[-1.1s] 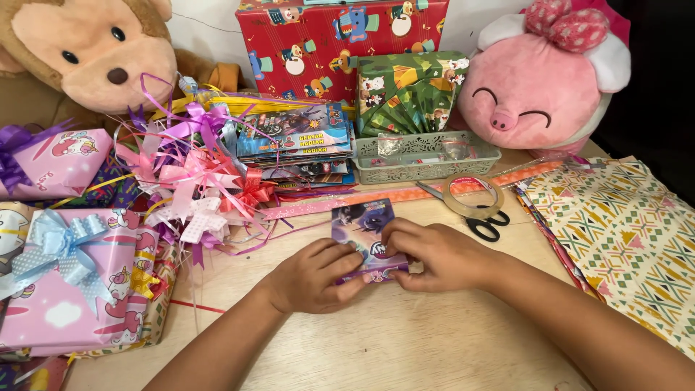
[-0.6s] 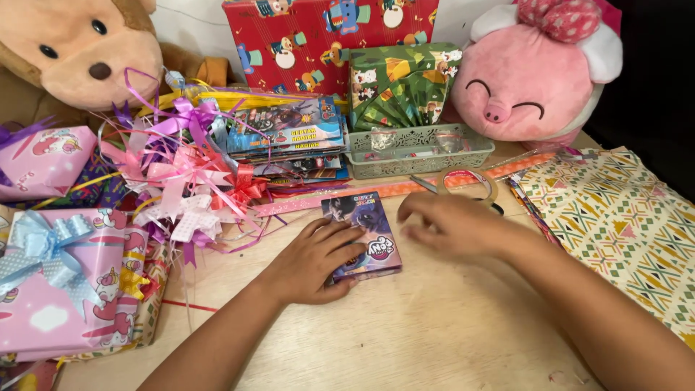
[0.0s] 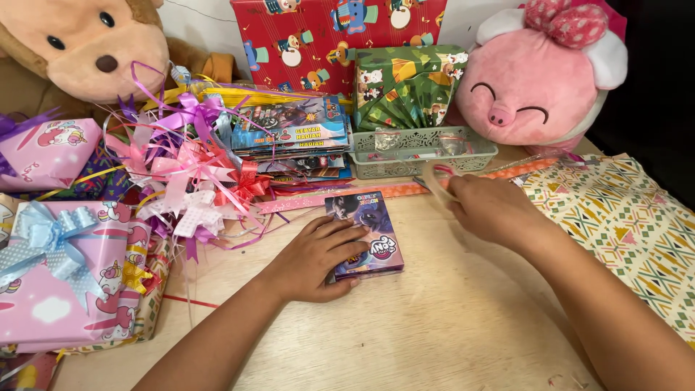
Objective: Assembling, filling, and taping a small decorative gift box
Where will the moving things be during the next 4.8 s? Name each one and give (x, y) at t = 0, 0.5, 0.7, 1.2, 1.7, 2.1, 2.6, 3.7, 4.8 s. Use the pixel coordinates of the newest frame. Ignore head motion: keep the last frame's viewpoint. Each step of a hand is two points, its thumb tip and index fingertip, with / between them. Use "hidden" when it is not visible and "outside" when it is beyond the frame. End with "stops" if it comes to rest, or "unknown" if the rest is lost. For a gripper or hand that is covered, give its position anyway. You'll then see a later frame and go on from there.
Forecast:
roll of beige tape: (439, 186) (368, 227) (356, 238) (360, 238) (365, 236) (363, 237) (362, 237) (361, 233) (352, 228)
left hand: (356, 282)/(369, 247) (357, 292)/(341, 234) (359, 289)/(339, 215) (377, 223)/(372, 188) (355, 220)/(357, 207) (363, 231)/(363, 218) (364, 211)/(359, 207) (355, 207)/(355, 204) (355, 236)/(355, 206)
right hand: (454, 208)/(457, 197) (371, 264)/(376, 253) (362, 283)/(368, 269) (364, 279)/(365, 271) (366, 279)/(360, 265) (364, 280)/(359, 265) (365, 275)/(363, 266) (368, 269)/(373, 264) (476, 225)/(460, 198)

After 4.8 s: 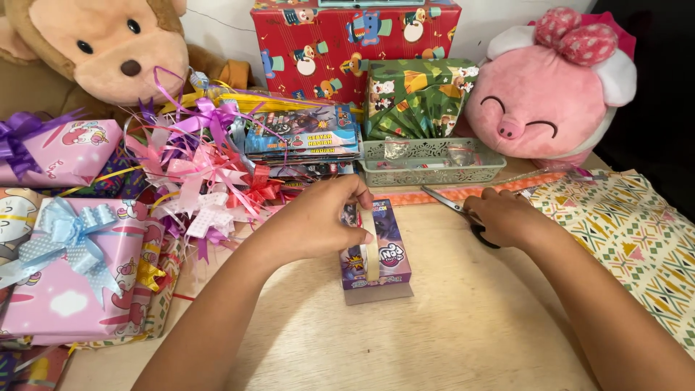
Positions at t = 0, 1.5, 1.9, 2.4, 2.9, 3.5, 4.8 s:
black-handled scissors: (467, 214) (445, 199) (457, 225) (451, 226) (439, 222) stops
right hand: (483, 233)/(468, 206) (475, 215)/(443, 197) (481, 256)/(441, 220) (476, 247)/(435, 220) (460, 234)/(422, 218) (459, 235)/(420, 221) (458, 238)/(420, 225)

